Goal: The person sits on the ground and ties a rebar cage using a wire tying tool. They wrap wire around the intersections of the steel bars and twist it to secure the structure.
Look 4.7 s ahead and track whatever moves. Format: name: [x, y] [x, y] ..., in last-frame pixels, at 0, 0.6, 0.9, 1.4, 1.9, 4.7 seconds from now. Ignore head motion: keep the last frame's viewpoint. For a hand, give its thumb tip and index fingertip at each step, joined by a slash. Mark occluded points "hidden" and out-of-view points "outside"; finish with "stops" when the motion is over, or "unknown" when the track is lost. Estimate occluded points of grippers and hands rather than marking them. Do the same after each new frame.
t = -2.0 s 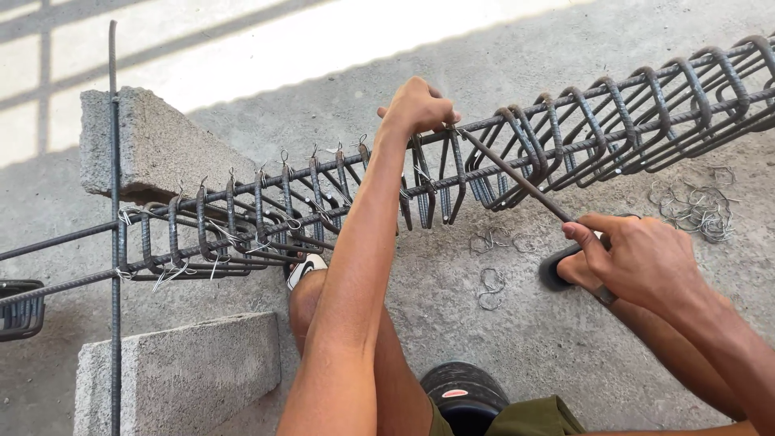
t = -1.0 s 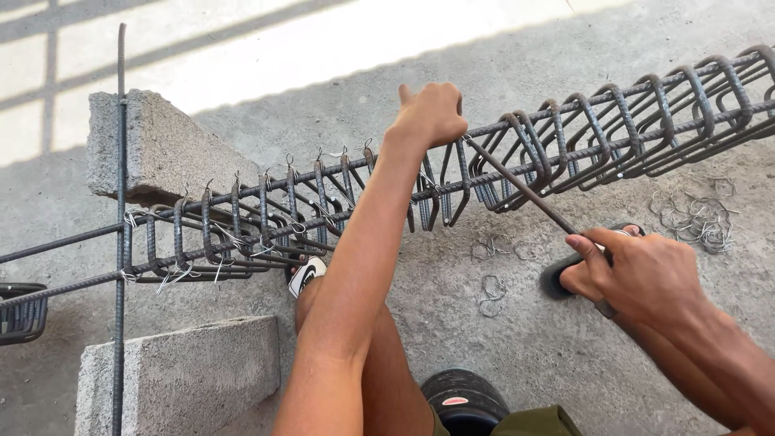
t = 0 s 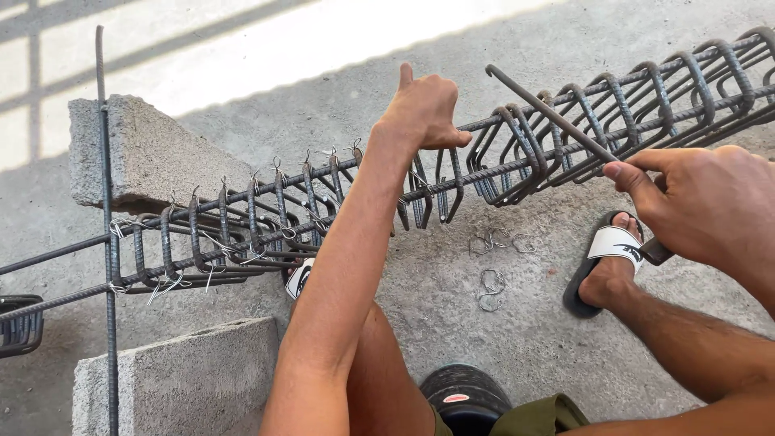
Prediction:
metal tying hook with T-handle: [581, 138] [530, 144] [485, 169] [483, 160] [479, 154] [507, 153]
left hand: [462, 132]/[440, 124] [465, 133]/[434, 130] [427, 125]/[434, 130] [431, 128]/[434, 128] [427, 126]/[434, 127] [279, 384]/[286, 397]
right hand: [617, 171]/[640, 183] [556, 174]/[552, 200] [504, 186]/[490, 212] [501, 175]/[486, 201] [498, 172]/[482, 199] [534, 192]/[533, 217]

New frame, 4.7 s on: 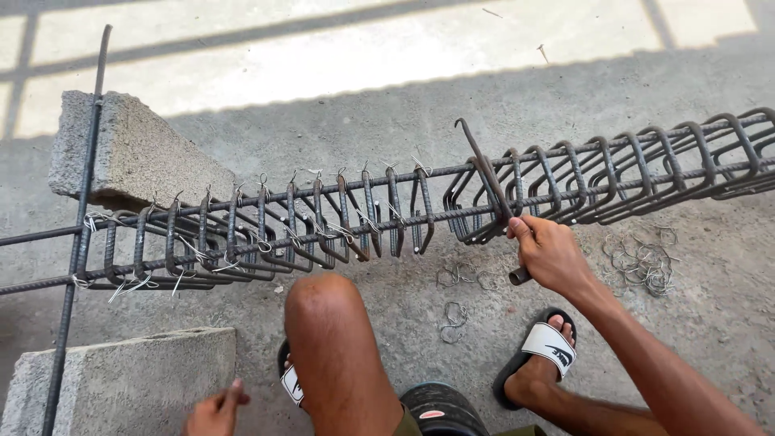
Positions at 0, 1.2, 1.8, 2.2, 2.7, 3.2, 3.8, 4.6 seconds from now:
metal tying hook with T-handle: [492, 184] [497, 173] [497, 173] [495, 175] [493, 179] [478, 177] [470, 168] [468, 168]
rectangular rebar stirrup: [470, 201] [464, 192] [464, 191] [466, 192] [449, 192] stops
left hand: [243, 384]/[248, 399] [491, 248]/[478, 227] [484, 221]/[484, 225] [480, 230]/[473, 220] [446, 295]/[445, 294] [440, 323]/[440, 323] [446, 321]/[447, 320] [455, 317]/[456, 313]
right hand: [512, 222]/[509, 245] [514, 211]/[502, 233] [511, 212]/[503, 238] [505, 212]/[492, 235] [503, 218]/[490, 240] [495, 219]/[486, 245] [489, 218]/[480, 242] [488, 212]/[476, 236]

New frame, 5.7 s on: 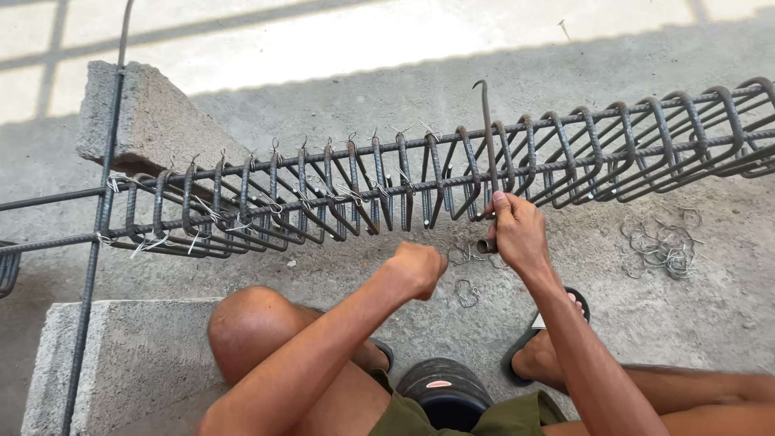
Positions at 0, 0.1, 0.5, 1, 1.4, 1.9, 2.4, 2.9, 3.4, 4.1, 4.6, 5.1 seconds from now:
metal tying hook with T-handle: [492, 155] [489, 154] [486, 152] [493, 135] [509, 139] stops
short piece of tie wire: [453, 257] [453, 256] [454, 254] [456, 250] [458, 246] [449, 149] [489, 180] [492, 187] [495, 176] [490, 178] [497, 184] [490, 207]
left hand: [416, 280]/[424, 280] [416, 274]/[422, 273] [417, 263]/[423, 259] [431, 274]/[439, 274] [430, 245]/[447, 244] [434, 147]/[430, 123] [472, 192]/[477, 165] [479, 183]/[489, 176] [482, 177]/[492, 195] [485, 177]/[498, 209] [490, 189]/[496, 213] [481, 212]/[476, 239]
right hand: [498, 198]/[483, 219] [497, 197]/[482, 218] [500, 195]/[488, 219] [508, 176]/[501, 185] [524, 171]/[524, 156] [595, 155]/[596, 140] [524, 196]/[512, 154] [500, 202]/[506, 196] [503, 196]/[506, 186] [493, 189]/[490, 182] [502, 197]/[506, 187] [517, 193]/[494, 194]

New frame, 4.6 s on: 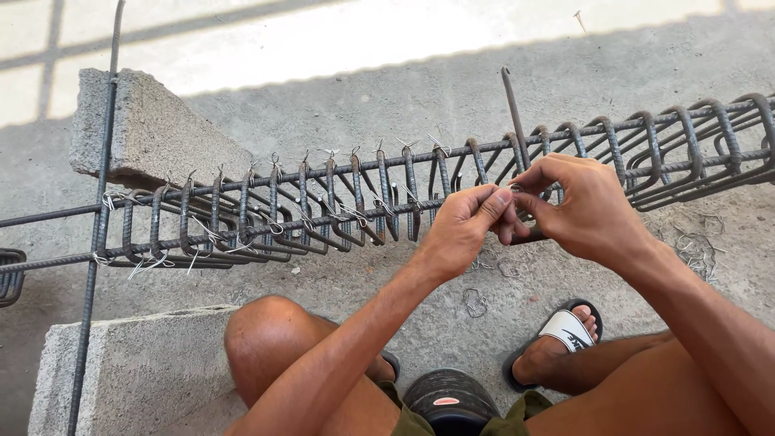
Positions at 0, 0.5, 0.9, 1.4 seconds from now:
short piece of tie wire: [512, 189] [503, 212] [499, 218] [497, 232]
left hand: [506, 196]/[513, 221] [495, 219]/[490, 248] [489, 226]/[482, 243] [480, 241]/[463, 249]
right hand: [519, 204]/[522, 192] [533, 197]/[509, 199] [515, 232]/[507, 214] [512, 238]/[493, 240]

